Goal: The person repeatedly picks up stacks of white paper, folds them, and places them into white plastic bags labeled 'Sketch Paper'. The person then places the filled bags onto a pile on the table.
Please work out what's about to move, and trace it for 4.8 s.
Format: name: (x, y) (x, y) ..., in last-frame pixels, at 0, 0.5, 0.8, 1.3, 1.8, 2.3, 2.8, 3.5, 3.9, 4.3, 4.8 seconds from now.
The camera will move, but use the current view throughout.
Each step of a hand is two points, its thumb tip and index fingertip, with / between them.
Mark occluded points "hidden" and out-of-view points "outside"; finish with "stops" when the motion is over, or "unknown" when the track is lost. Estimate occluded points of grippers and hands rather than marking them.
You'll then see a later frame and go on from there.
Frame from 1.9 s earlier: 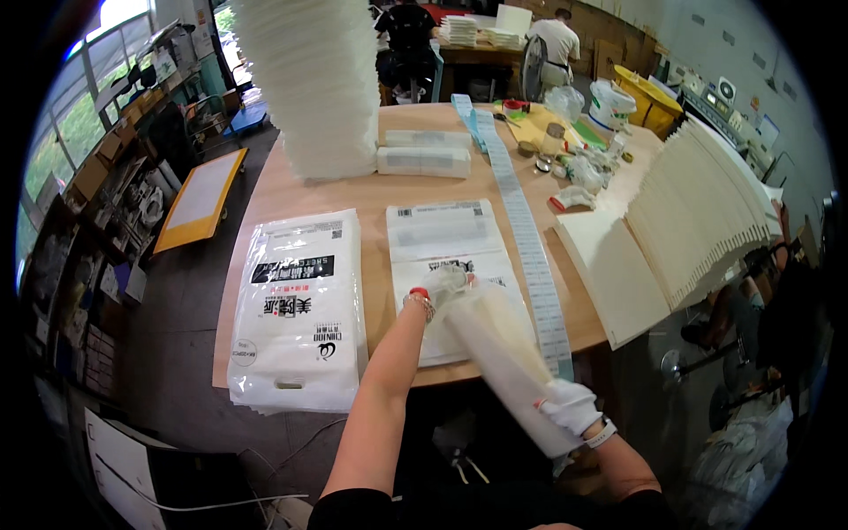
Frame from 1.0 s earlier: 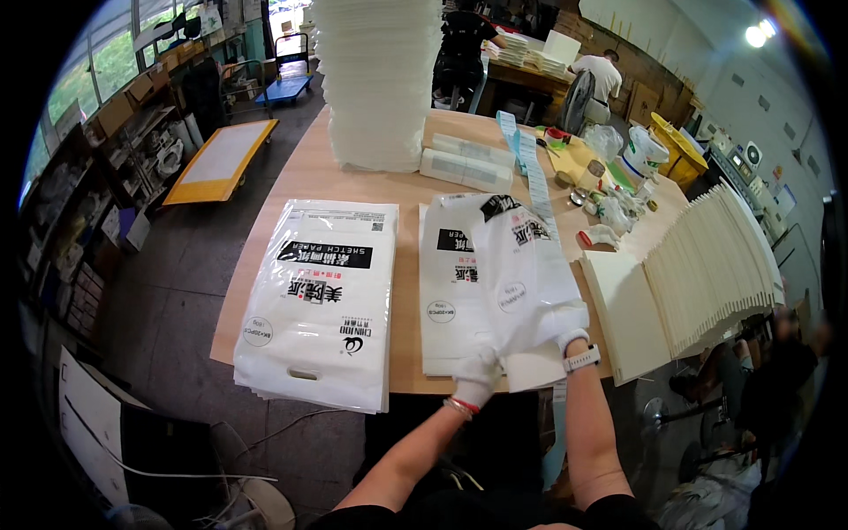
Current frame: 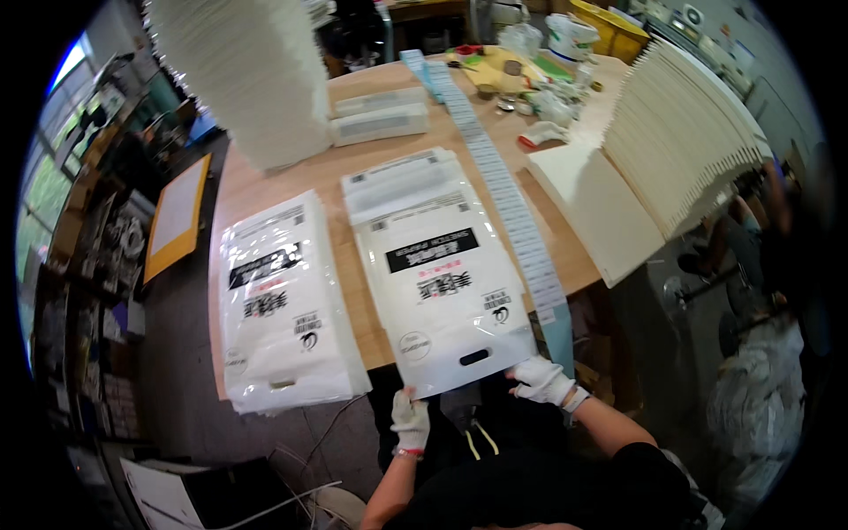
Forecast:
white Sketch Paper plastic bag: (445, 289) (447, 282) (443, 282) (443, 282) (435, 286) (457, 292) (444, 288) (271, 291) (282, 303) stops
white paper stack: (594, 209) (594, 209) (594, 209) (594, 209) (594, 209) (594, 209) (594, 209) (594, 209) (594, 209) (598, 210) (576, 305)
small barcode sticker: hidden hidden hidden (570, 307) (396, 231) (393, 228) (395, 225) hidden hidden hidden hidden
left hand: (419, 399)/(413, 390) (519, 316)/(522, 314) (547, 285)/(541, 294) (553, 290)/(552, 305) (428, 384)/(423, 376) (407, 404)/(403, 400) (425, 382)/(430, 378) (224, 384)/(227, 369) (266, 419)/(268, 411) (423, 393)/(422, 391) (539, 349)/(539, 326)
right hand: (514, 386)/(515, 377) (569, 296)/(569, 296) (580, 296)/(574, 292) (593, 296)/(589, 294) (405, 224)/(403, 228) (399, 218)/(399, 222) (408, 220)/(417, 207) (344, 323)/(355, 325) (475, 309)/(477, 310) (624, 276)/(625, 266) (609, 326)/(606, 325)

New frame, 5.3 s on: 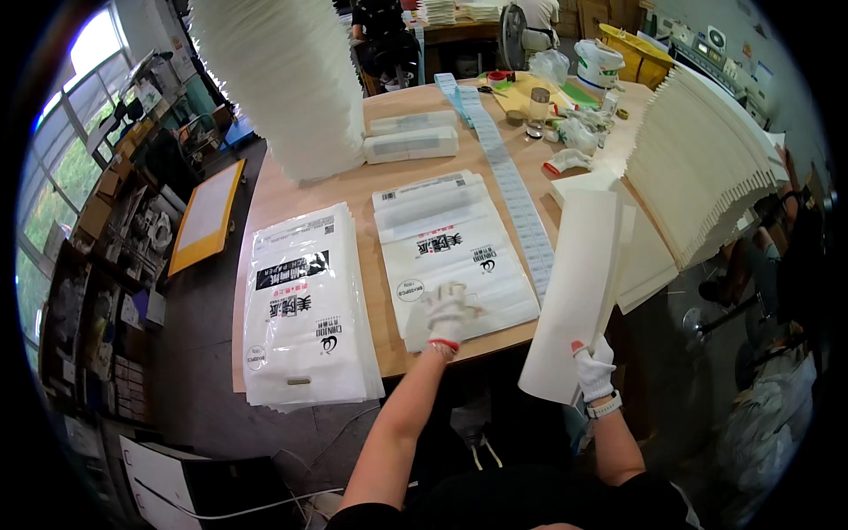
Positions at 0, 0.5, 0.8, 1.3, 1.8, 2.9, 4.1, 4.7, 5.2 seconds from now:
white paper stack: (578, 294) (513, 327) (513, 314) (537, 313) hidden hidden hidden hidden hidden
white Sketch Paper plastic bag: (453, 257) (436, 247) (456, 210) (477, 216) (490, 287) (480, 293) (479, 301) (479, 301) (481, 310)
small barcode sticker: hidden hidden hidden hidden hidden hidden (577, 329) (545, 287) (429, 247)
left hand: (479, 310)/(471, 294) (478, 236)/(474, 238) (490, 278)/(487, 253) (489, 319)/(484, 308) (494, 378)/(499, 380) (533, 347)/(532, 351) (570, 328)/(566, 330) (485, 352)/(470, 341) (455, 407)/(453, 420)
right hand: (574, 344)/(578, 333) (526, 342)/(538, 333) (487, 271)/(490, 258) (523, 275)/(520, 264) (500, 356)/(497, 345) (544, 311)/(550, 313) (589, 329)/(588, 317) (554, 290)/(551, 288) (438, 242)/(437, 245)

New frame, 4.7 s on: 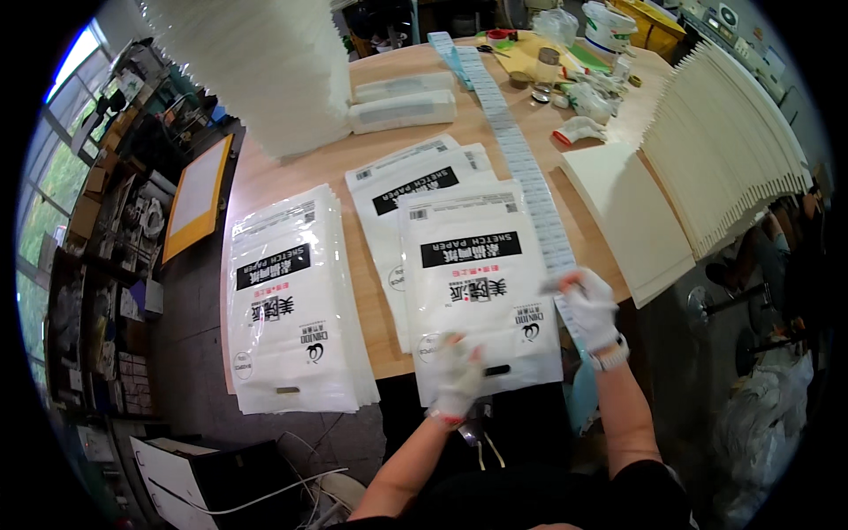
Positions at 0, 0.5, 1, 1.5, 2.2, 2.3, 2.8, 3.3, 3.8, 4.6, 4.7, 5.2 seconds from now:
white Sketch Paper plastic bag: (477, 291) (480, 299) (481, 300) (482, 300) (277, 291) (278, 308) (291, 308) stops
white paper stack: (625, 219) (625, 219) (625, 219) (625, 219) (625, 219) (625, 219) (630, 213) (631, 234) (588, 317) (515, 316) (519, 310) (514, 296)
white Sketch Paper plastic bag: (391, 225) (391, 225) (391, 225) (391, 225) (391, 225) (391, 225) (391, 225) (391, 225) (391, 225) (408, 223) (447, 215) (446, 188)
small barcode sticker: (553, 285) (419, 230) (416, 230) (422, 227) hidden hidden hidden hidden hidden hidden hidden hidden
left hand: (484, 351)/(468, 339) (454, 406)/(451, 419) (457, 408)/(455, 419) (451, 401)/(452, 410) (228, 394)/(232, 374) (225, 389)/(233, 375) (334, 422)/(335, 420) (568, 336)/(570, 332) (567, 397)/(572, 350) (493, 223)/(488, 223) (529, 244)/(522, 241) (456, 324)/(424, 305)
right hand: (564, 287)/(560, 285) (430, 222)/(429, 226) (425, 222)/(427, 223) (433, 224)/(445, 207) (362, 336)/(372, 336) (337, 352)/(350, 348) (629, 286)/(635, 263) (625, 305)/(632, 310) (576, 357)/(576, 343) (510, 310)/(524, 295) (495, 279)/(508, 263) (503, 249)/(512, 230)

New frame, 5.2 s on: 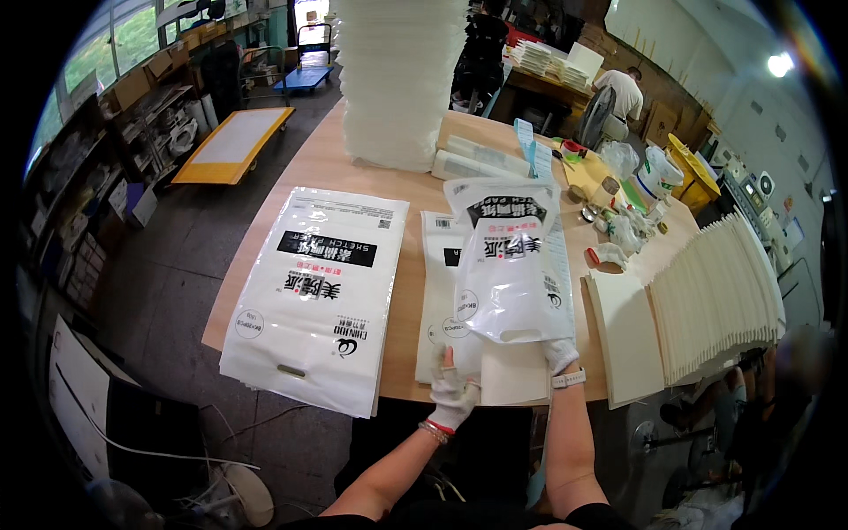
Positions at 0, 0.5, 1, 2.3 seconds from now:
white paper stack: (514, 368) (538, 387) (538, 409) hidden
white Sketch Paper plastic bag: (510, 258) (535, 261) (555, 292) (489, 349)
left hand: (473, 371)/(453, 344) (465, 354)/(461, 352) (487, 411)/(488, 388) (477, 444)/(476, 424)
right hand: (527, 325)/(537, 313) (567, 337)/(577, 325) (572, 349)/(581, 337) (476, 410)/(472, 396)

